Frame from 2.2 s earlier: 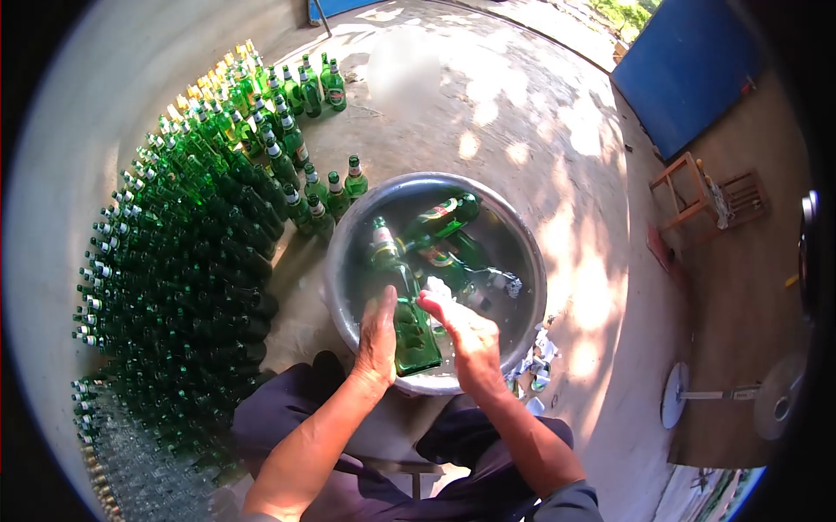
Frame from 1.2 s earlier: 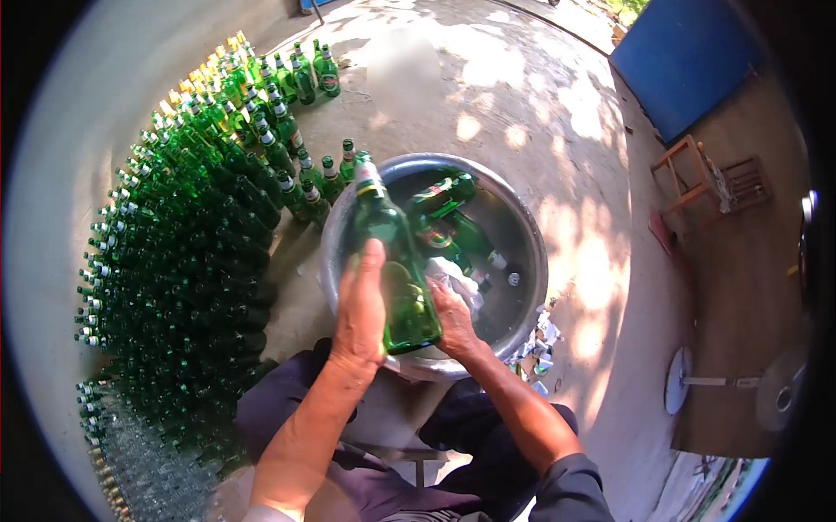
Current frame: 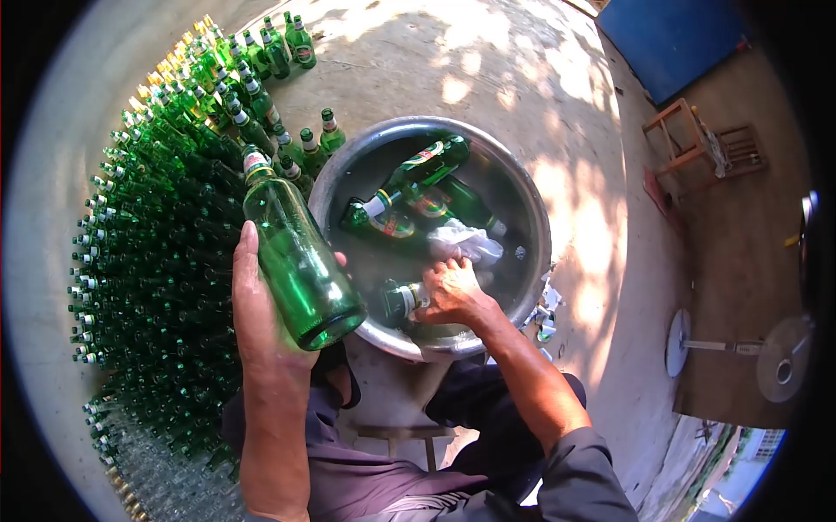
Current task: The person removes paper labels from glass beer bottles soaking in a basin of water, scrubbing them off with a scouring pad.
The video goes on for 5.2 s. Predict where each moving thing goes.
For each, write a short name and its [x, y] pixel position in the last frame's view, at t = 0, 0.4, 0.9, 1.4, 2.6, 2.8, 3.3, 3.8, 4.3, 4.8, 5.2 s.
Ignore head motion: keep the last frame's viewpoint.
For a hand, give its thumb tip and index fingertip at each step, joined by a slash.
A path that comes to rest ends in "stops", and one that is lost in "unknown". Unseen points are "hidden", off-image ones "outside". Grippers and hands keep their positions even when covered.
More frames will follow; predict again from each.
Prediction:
green glass beer bottle: [295, 254] [322, 259] [339, 257] [346, 262] [377, 267] [385, 264] [403, 261] [425, 263] [405, 243] [419, 238] [454, 275]
steel wool scouring pad: hidden hidden hidden hidden [505, 226] [496, 234] [501, 220] [485, 225] [421, 283] [435, 277] [474, 217]
left hand: [244, 225]/[301, 225] [271, 226]/[322, 227] [290, 231]/[334, 235] [304, 232]/[339, 232] [351, 244]/[375, 238] [361, 244]/[381, 242] [387, 250]/[404, 252] [406, 243]/[425, 245] [388, 238]/[412, 248] [404, 230]/[425, 237] [434, 253]/[452, 255]
right hand: [416, 317]/[432, 279] [383, 275]/[408, 278] [378, 268]/[392, 280] [374, 277]/[385, 277] [528, 219]/[514, 218] [490, 236]/[503, 248] [499, 226]/[507, 211] [495, 211]/[491, 210] [413, 302]/[409, 270] [433, 287]/[446, 237] [470, 231]/[477, 203]

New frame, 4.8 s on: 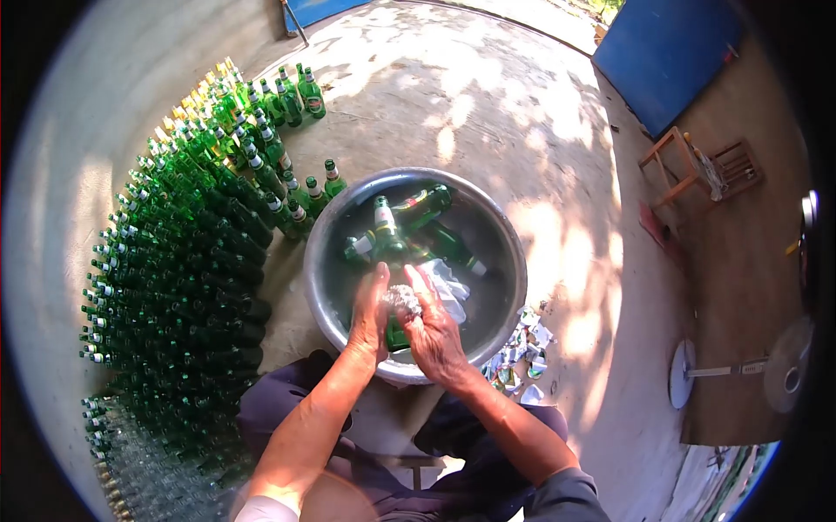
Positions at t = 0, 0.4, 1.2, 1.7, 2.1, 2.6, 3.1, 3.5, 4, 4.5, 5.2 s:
green glass beer bottle: [392, 270] [423, 303] [432, 314] [384, 276] [367, 277] [431, 311] [443, 306] [399, 260] [442, 311] [409, 285] [444, 294]
steel wool scouring pad: [401, 301] [441, 254] [457, 245] [397, 286] [411, 307] [450, 249] [471, 239] [412, 297] [479, 247] [425, 275] [483, 256]
left hand: [378, 263]/[398, 270] [404, 283]/[423, 287] [408, 290]/[441, 301] [372, 271]/[397, 268] [347, 259]/[371, 255] [417, 297]/[436, 302] [425, 299]/[441, 312] [382, 270]/[401, 273] [418, 305]/[451, 318] [395, 285]/[407, 287] [452, 325]/[429, 294]
right hand: [398, 309]/[411, 268] [436, 265]/[446, 242] [453, 250]/[443, 239] [398, 299]/[400, 259] [404, 314]/[415, 283] [444, 255]/[431, 251] [458, 244]/[447, 240] [399, 304]/[422, 273] [461, 256]/[449, 251] [410, 286]/[429, 259] [465, 258]/[452, 257]

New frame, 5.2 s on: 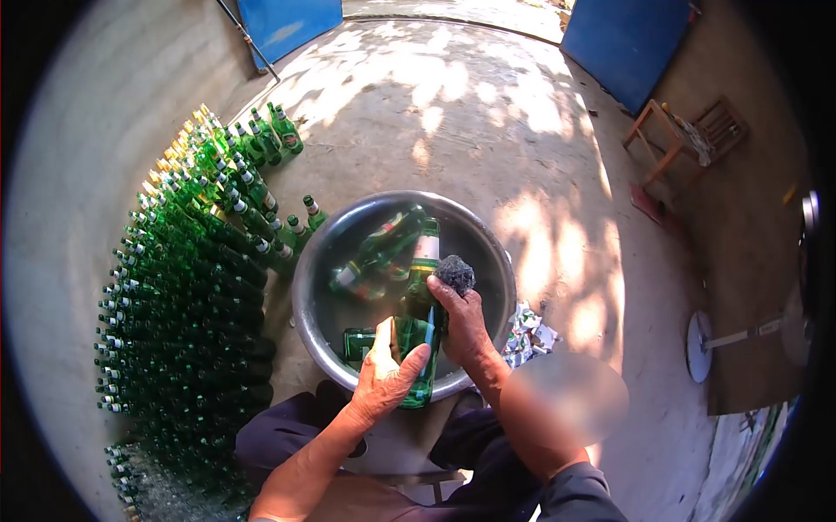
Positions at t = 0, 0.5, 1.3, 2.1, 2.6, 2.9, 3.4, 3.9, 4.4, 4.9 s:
green glass beer bottle: [419, 317] [416, 334] [407, 359] [400, 375] [403, 366] [401, 362] [399, 350] stops
steel wool scouring pad: [453, 274] [456, 267] [447, 269] [425, 320] [425, 312] [424, 313] [423, 303] stops
scrap of paper neck label: hidden hidden hidden [396, 325] [399, 309] [400, 303] [401, 293] stops
left hand: [428, 347]/[407, 318] [403, 340]/[424, 341] [393, 353]/[417, 360] [400, 372]/[411, 380] [415, 380]/[406, 369] [420, 384]/[398, 363] [420, 383]/[393, 352] [419, 384]/[390, 354] [415, 378]/[380, 345] [418, 379]/[384, 345]
right hand: [435, 279]/[423, 279] [434, 273]/[419, 272] [463, 249]/[440, 275] [422, 308]/[428, 320] [409, 318]/[415, 314] [406, 315]/[406, 313] [408, 309]/[405, 304] [408, 312]/[404, 298] [412, 307]/[409, 292] [412, 308]/[418, 308]

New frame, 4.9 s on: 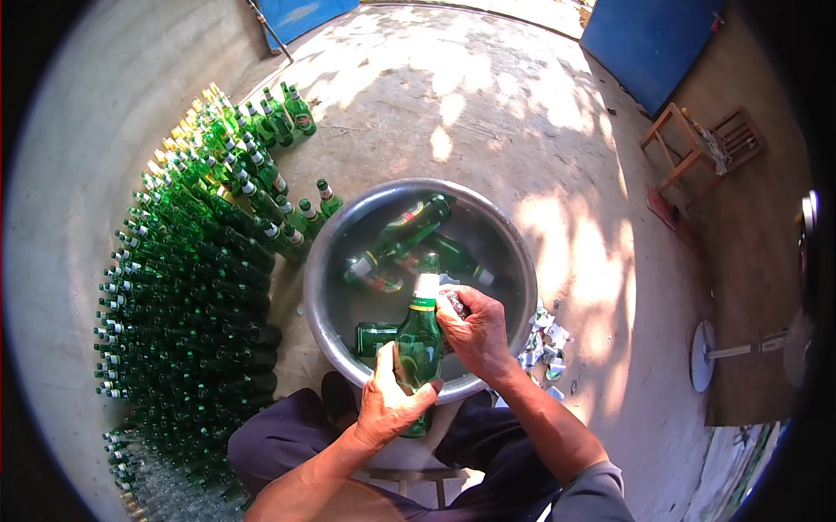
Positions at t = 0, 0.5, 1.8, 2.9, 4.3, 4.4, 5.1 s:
steel wool scouring pad: [456, 304] [465, 297] [458, 301] [456, 301] [451, 306] [449, 308] [467, 316]
right hand: [438, 308]/[443, 308] [449, 297]/[451, 269] [446, 298]/[447, 278] [444, 301]/[442, 286] [438, 298]/[439, 291] [437, 299]/[436, 293] [451, 286]/[446, 288]

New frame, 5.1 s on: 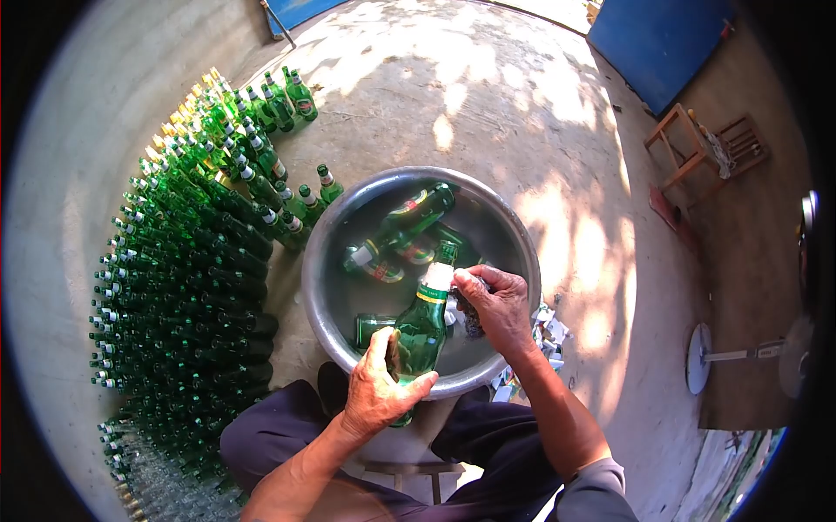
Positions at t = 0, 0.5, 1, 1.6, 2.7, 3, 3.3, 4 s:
green glass beer bottle: [421, 330] [420, 332] [421, 331] [416, 332] [447, 337] [451, 341] [452, 344] [453, 357]
steel wool scouring pad: [473, 311] [474, 314] [476, 317] [477, 318] [496, 320] [507, 323] [537, 288] hidden
scrap of paper neck label: [447, 278] [447, 282] [450, 282] [449, 288] [472, 300] [488, 298] [522, 293] hidden
left hand: [432, 379]/[397, 333] [429, 379]/[391, 330] [430, 379]/[393, 328] [430, 375]/[402, 333] [462, 381]/[438, 341] [468, 378]/[445, 340] [470, 378]/[447, 344] [468, 387]/[446, 357]
right hand: [457, 279]/[451, 281] [457, 282]/[453, 281] [462, 282]/[459, 285] [464, 281]/[465, 285] [475, 293]/[473, 298] [494, 290]/[486, 295] [529, 288]/[532, 286] [558, 297]/[550, 293]

